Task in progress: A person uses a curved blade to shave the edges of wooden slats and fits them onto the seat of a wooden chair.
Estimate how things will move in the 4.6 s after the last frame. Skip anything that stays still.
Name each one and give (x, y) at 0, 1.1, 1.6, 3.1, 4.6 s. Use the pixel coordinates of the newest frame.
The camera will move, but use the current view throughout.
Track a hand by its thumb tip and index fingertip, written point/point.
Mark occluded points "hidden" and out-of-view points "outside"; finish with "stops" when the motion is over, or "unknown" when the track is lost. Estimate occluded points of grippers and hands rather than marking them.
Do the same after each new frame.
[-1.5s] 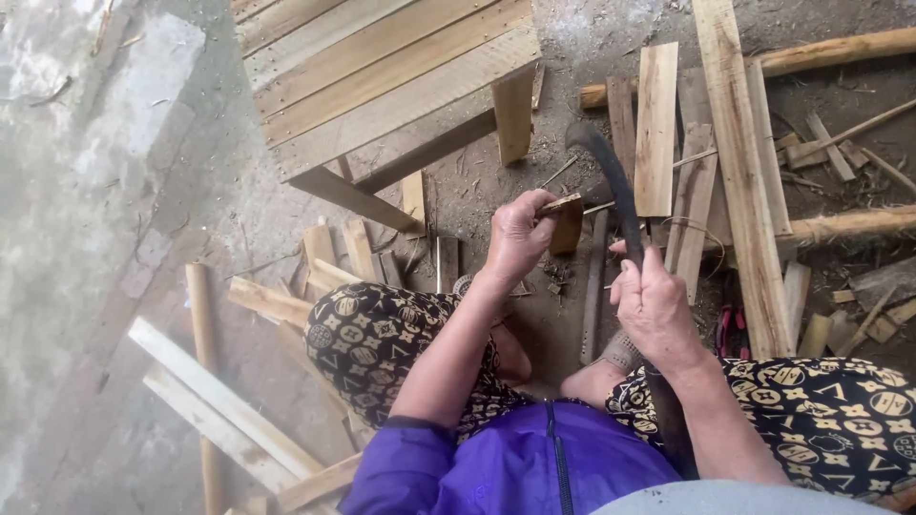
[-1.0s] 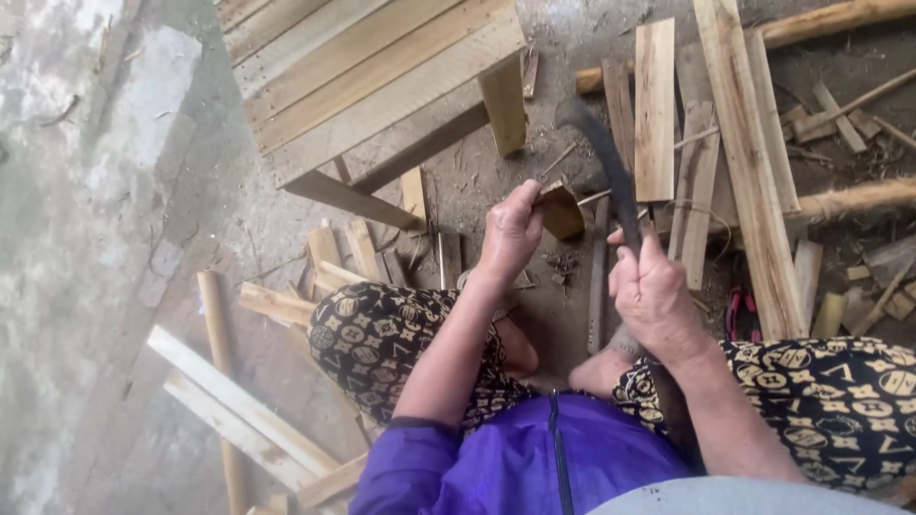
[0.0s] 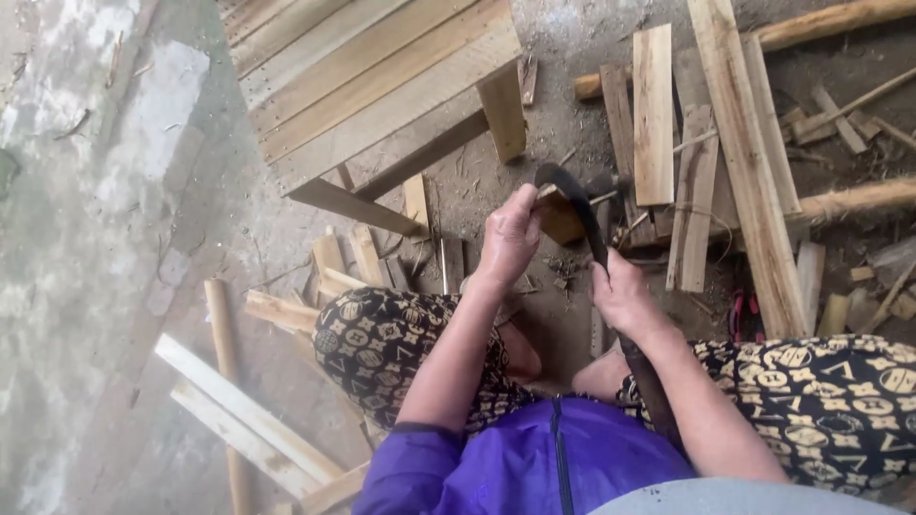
curved billhook blade with long dark handle: (615, 293) (624, 297) (628, 302) (623, 311) (659, 302)
short yellowish wooden slat: (557, 213) (565, 212) (567, 219) (563, 216) (530, 255)
left hand: (547, 210)/(544, 207) (544, 210)/(544, 209) (548, 217)/(544, 215) (543, 210)/(541, 209) (476, 140)/(478, 142)
right hand: (601, 266)/(596, 267) (606, 270)/(606, 270) (604, 266)/(599, 263) (603, 264)/(602, 264) (639, 287)/(625, 290)

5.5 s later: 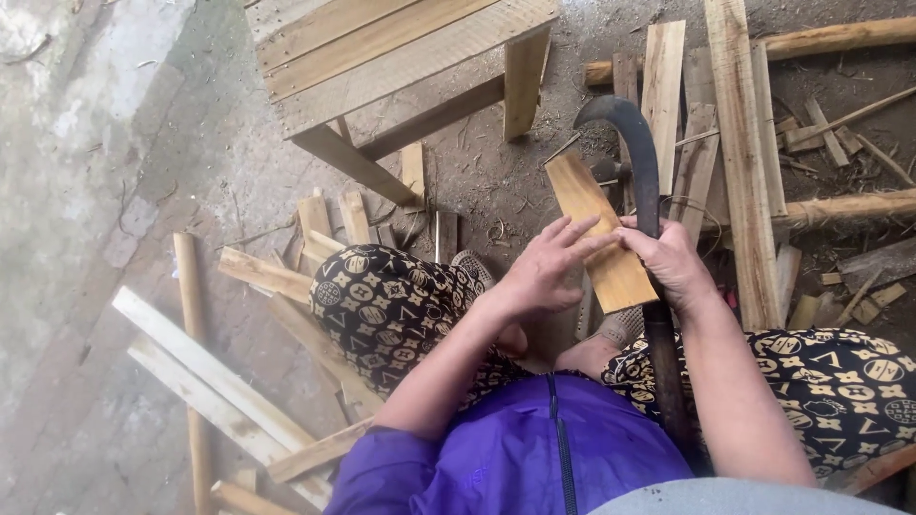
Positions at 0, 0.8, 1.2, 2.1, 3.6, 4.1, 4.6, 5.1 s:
curved billhook blade with long dark handle: (654, 272) (627, 290) (624, 292) (622, 298) (639, 282) (623, 286) (613, 290) (630, 280)
short yellowish wooden slat: (598, 233) (563, 216) (567, 210) (569, 216) (564, 208) (565, 206) (556, 202) (568, 201)
left hand: (583, 286)/(615, 236) (555, 224)/(567, 209) (554, 221)/(564, 210) (560, 226)/(564, 222) (551, 211)/(553, 206) (547, 212)/(553, 207) (551, 206)/(556, 204) (549, 203)/(556, 203)
right hand: (615, 234)/(619, 226) (610, 259)/(603, 238) (613, 265)/(605, 252) (611, 259)/(603, 257) (616, 254)/(609, 238) (607, 259)/(598, 248) (601, 261)/(592, 257) (614, 251)/(607, 246)

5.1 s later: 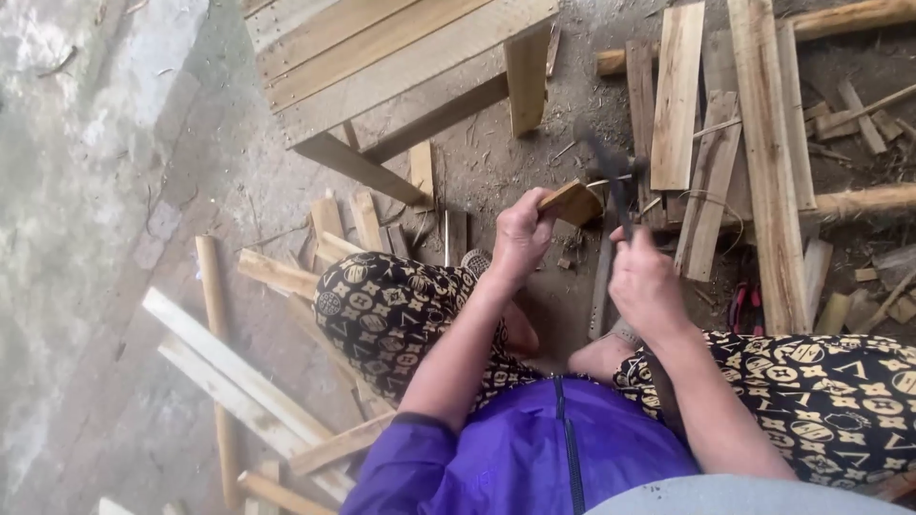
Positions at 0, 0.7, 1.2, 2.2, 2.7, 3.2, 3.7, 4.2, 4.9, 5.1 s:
curved billhook blade with long dark handle: (640, 282) (646, 281) (627, 294) (626, 294) (629, 283) (649, 273) (627, 291) (627, 280) (626, 288) (646, 275)
left hand: (553, 206)/(559, 206) (564, 198)/(571, 188) (556, 202)/(565, 194) (554, 203)/(562, 191) (558, 203)/(566, 198) (555, 196)/(564, 189) (550, 200)/(561, 189) (557, 202)/(567, 189) (556, 189)/(558, 189) (557, 190)/(560, 188)
right hand: (622, 253)/(615, 248) (631, 244)/(617, 241) (615, 259)/(606, 260) (609, 257)/(607, 256) (614, 260)/(610, 258) (626, 239)/(616, 235) (605, 248)/(597, 248) (607, 248)/(607, 254) (607, 244)/(601, 249) (621, 236)/(613, 235)

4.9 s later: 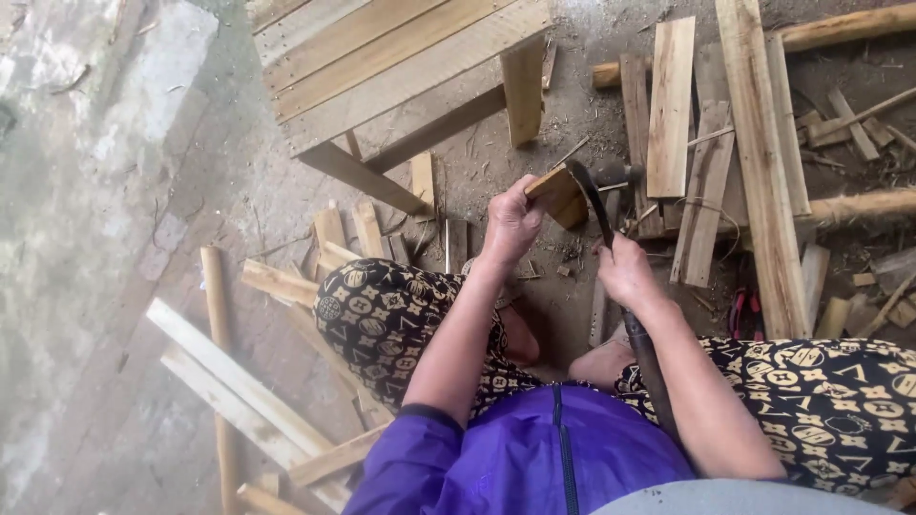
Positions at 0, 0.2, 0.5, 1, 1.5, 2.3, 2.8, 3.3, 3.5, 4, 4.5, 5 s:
curved billhook blade with long dark handle: (623, 289) (642, 276) (626, 295) (622, 286) (625, 292) (625, 285) (681, 281) (662, 294) (664, 289) (664, 290) (667, 294) (651, 291)
short yellowish wooden slat: (560, 195) (557, 198) (557, 198) (555, 188) (564, 192) (554, 186) (577, 240) (600, 255) (607, 252) (598, 242) (611, 277) (590, 262)
left hand: (551, 191)/(552, 192) (551, 193)/(554, 190) (547, 195)/(554, 191) (548, 194)/(551, 193) (549, 188)/(551, 189) (547, 190)/(552, 185) (522, 169)/(528, 176) (558, 197)/(560, 206) (601, 240)/(603, 247) (610, 240)/(607, 247) (599, 320)/(564, 259) (578, 280)/(596, 257)
right hand: (603, 246)/(597, 250) (616, 238)/(608, 237) (604, 247)/(598, 252) (604, 251)/(597, 257) (600, 250)/(596, 254) (605, 250)/(604, 255) (660, 244)/(651, 227) (631, 244)/(636, 252) (636, 242)/(639, 251) (638, 238)/(640, 252) (636, 236)/(641, 253) (628, 229)/(619, 239)

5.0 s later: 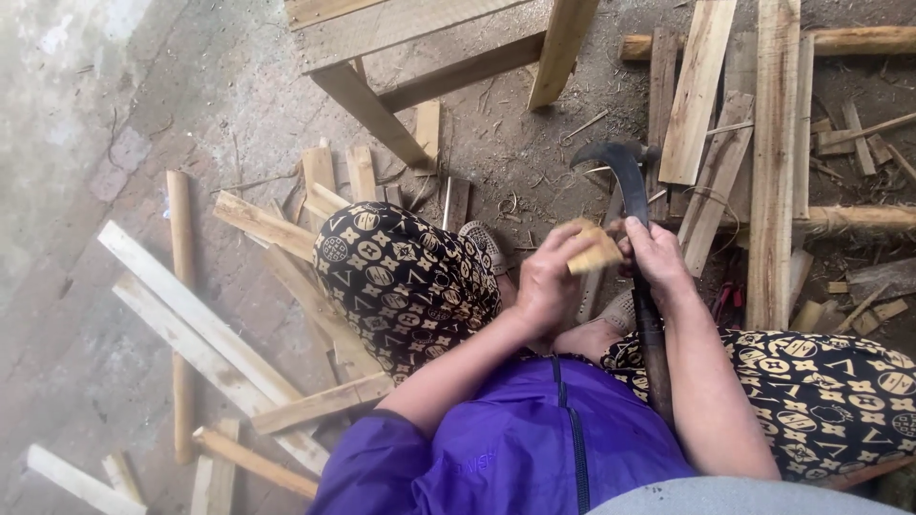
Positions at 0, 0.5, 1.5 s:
short yellowish wooden slat: (591, 248) (595, 193) (606, 195)
left hand: (578, 263)/(602, 241) (601, 203)/(599, 192) (596, 200)/(612, 188)
right hand: (632, 220)/(621, 229) (642, 213)/(623, 218) (640, 223)/(634, 197)

